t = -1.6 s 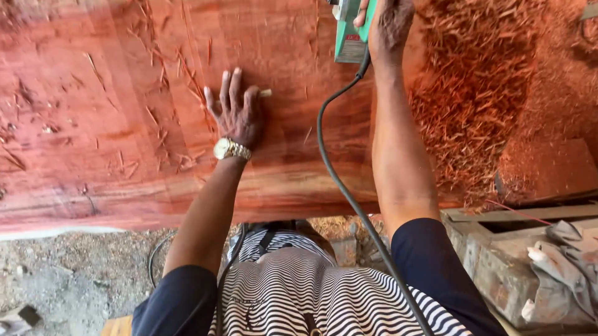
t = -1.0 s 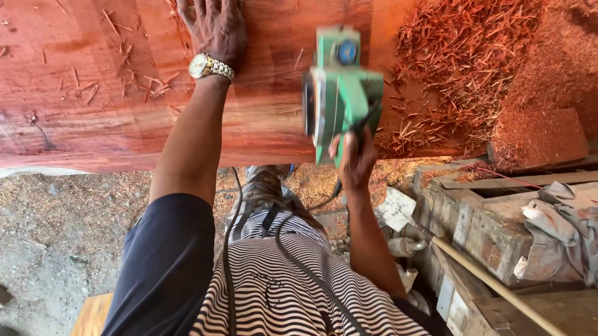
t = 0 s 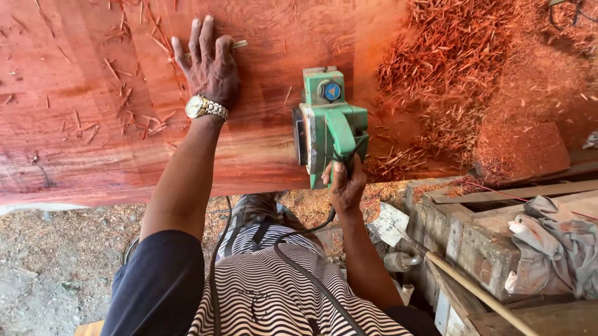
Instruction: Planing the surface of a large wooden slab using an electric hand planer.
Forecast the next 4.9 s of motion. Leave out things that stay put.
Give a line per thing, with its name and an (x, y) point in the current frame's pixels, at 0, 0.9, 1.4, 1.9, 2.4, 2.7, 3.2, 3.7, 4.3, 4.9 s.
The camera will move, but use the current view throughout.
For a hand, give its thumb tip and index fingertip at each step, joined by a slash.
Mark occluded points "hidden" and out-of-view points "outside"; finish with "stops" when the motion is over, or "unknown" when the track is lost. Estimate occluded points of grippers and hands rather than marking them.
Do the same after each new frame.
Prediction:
green electric hand planer: (331, 129) (334, 15) outside outside (312, 14) (310, 111) (317, 178) (310, 134) (306, 64) outside
thin wooden stick: (237, 45) (244, 54) (247, 54) (250, 52) (244, 46) (240, 36) (241, 37) (240, 47) (243, 59) (247, 62)
left hand: (231, 46)/(228, 44) (234, 55)/(236, 49) (238, 60)/(239, 49) (235, 60)/(238, 44) (235, 47)/(232, 41) (232, 39)/(229, 34) (231, 40)/(230, 32) (232, 51)/(230, 47) (234, 63)/(236, 54) (240, 67)/(239, 57)
right hand: (337, 162)/(335, 154) (345, 36)/(337, 37) outside outside (323, 21)/(313, 23) (317, 145)/(314, 133) (320, 217)/(319, 214) (314, 169)/(316, 161) (314, 93)/(313, 86) outside

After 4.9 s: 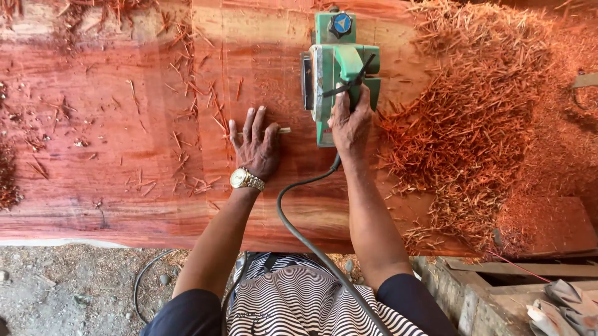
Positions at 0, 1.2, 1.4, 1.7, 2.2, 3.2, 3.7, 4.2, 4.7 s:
green electric hand planer: (340, 77) (341, 145) (336, 184) (328, 238) (331, 221) (345, 63) (348, 8) (341, 124) (333, 239)
thin wooden stick: (282, 131) (253, 148) (164, 205) (131, 273) (208, 167) (193, 160) (198, 162) (203, 159) (208, 152)
left hand: (276, 135)/(276, 127) (256, 156)/(254, 147) (143, 205)/(154, 190) (143, 264)/(138, 260) (209, 169)/(207, 165) (194, 163)/(190, 159) (197, 167)/(193, 160) (203, 163)/(197, 162) (204, 159)/(202, 155)
right hand: (342, 91)/(343, 90) (346, 158)/(341, 147) (340, 202)/(335, 192) (332, 264)/(327, 255) (332, 248)/(333, 234) (350, 83)/(351, 77) (358, 9)/(352, 12) (354, 132)/(345, 126) (338, 269)/(335, 258)

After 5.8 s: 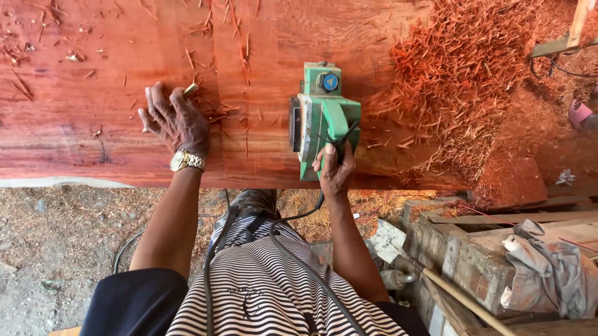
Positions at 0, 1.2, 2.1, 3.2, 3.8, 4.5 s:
green electric hand planer: (324, 119) outside (318, 150) (316, 94) outside outside
thin wooden stick: (189, 91) (192, 100) (194, 86) (190, 91) (194, 95) (195, 102)
right hand: (332, 145)/(325, 140) outside (325, 178)/(317, 173) (321, 119)/(314, 116) outside/(316, 21) outside

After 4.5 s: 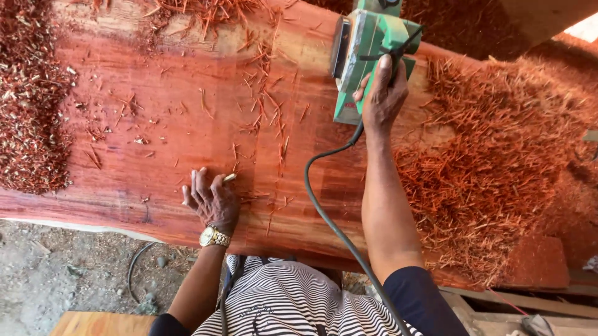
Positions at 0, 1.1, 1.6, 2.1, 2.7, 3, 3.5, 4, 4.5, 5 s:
green electric hand planer: (374, 51) (359, 166) (332, 231) (348, 140) (362, 45) (351, 78) (322, 200) (339, 104) (345, 74) (345, 233)
thin wooden stick: (228, 178) (230, 177) (233, 177) (232, 178) (234, 171) (232, 175) (237, 173) (237, 171) (232, 171) (238, 170)
right hand: (388, 58)/(375, 58) (367, 182)/(356, 169) (336, 256)/(329, 250) (354, 155)/(346, 154) (368, 48)/(356, 49) (359, 84)/(346, 80) (325, 213)/(315, 219) (343, 107)/(332, 117) (354, 81)/(343, 72) (345, 257)/(340, 240)

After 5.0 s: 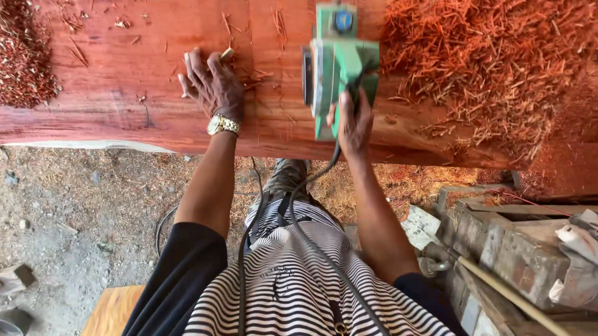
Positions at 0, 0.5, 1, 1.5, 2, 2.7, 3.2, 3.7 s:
green electric hand planer: (340, 71) (339, 150) (339, 64) (339, 44) (336, 55) (329, 61) (333, 46) (344, 44)
thin wooden stick: (225, 55) (225, 51) (221, 52) (236, 0) outside outside outside outside
left hand: (222, 63)/(218, 57) (222, 60)/(218, 55) (221, 60)/(216, 57) outside outside outside outside outside
right hand: (344, 94)/(338, 88) (342, 179)/(338, 176) (337, 78)/(337, 78) (297, 64)/(326, 44) (274, 65)/(307, 41) (265, 71)/(292, 51) (271, 62)/(309, 38) (274, 62)/(314, 33)

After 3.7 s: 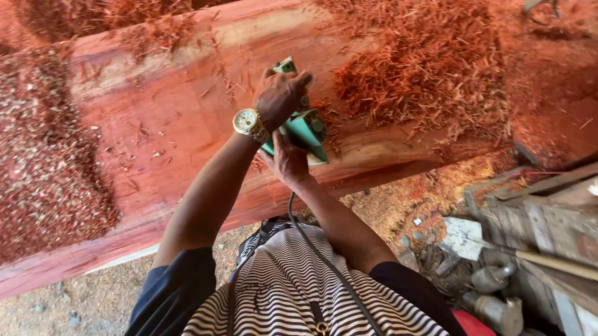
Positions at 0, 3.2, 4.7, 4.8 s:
green electric hand planer: (301, 121) (461, 214) (357, 169) (352, 168)
thin wooden stick: (305, 86) (351, 64) (248, 144) (250, 142)
left hand: (310, 84)/(305, 83) (342, 63)/(336, 56) (248, 149)/(246, 148) (249, 148)/(246, 144)
right hand: (259, 151)/(277, 123) (492, 212)/(490, 211) (367, 185)/(365, 182) (364, 184)/(360, 182)

